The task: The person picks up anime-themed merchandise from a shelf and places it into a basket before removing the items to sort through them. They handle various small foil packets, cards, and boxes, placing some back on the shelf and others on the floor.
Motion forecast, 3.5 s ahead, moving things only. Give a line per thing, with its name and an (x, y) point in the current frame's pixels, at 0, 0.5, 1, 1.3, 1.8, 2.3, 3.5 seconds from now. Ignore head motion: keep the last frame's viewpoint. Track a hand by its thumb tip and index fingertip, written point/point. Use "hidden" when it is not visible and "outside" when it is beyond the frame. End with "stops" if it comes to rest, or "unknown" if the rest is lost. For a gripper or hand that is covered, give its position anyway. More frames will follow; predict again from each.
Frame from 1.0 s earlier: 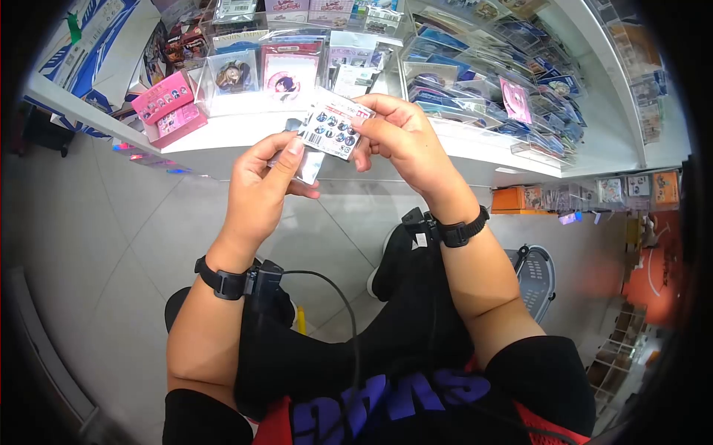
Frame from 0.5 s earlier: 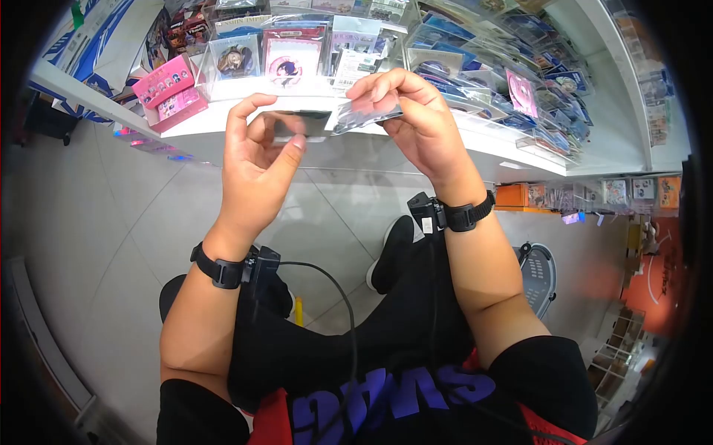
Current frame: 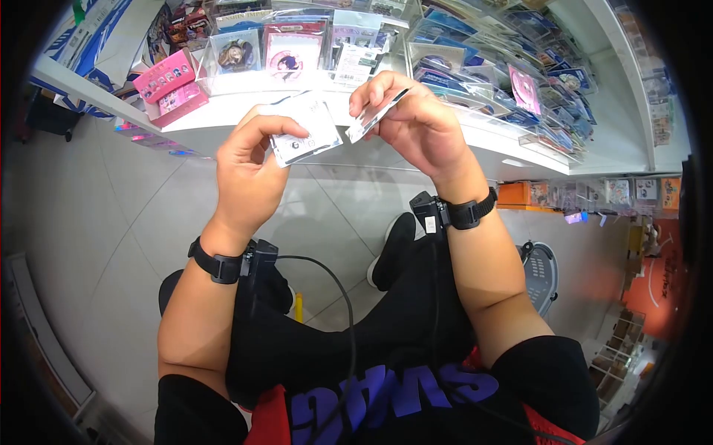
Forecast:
foil packet printed with round character badges: (377, 115) (352, 113) (388, 80) (378, 105) (384, 107) (382, 108) outside
silver foil packet with white barcode label: (304, 128) (303, 119) outside outside hidden hidden hidden
left hand: (291, 145)/(303, 129) (315, 132)/(288, 81) outside outside outside outside outside
right hand: (389, 107)/(376, 100) (365, 113)/(346, 107) (397, 73)/(384, 73) (385, 101)/(370, 95) (387, 99)/(373, 98) (388, 101)/(372, 103) (391, 101)/(404, 67)

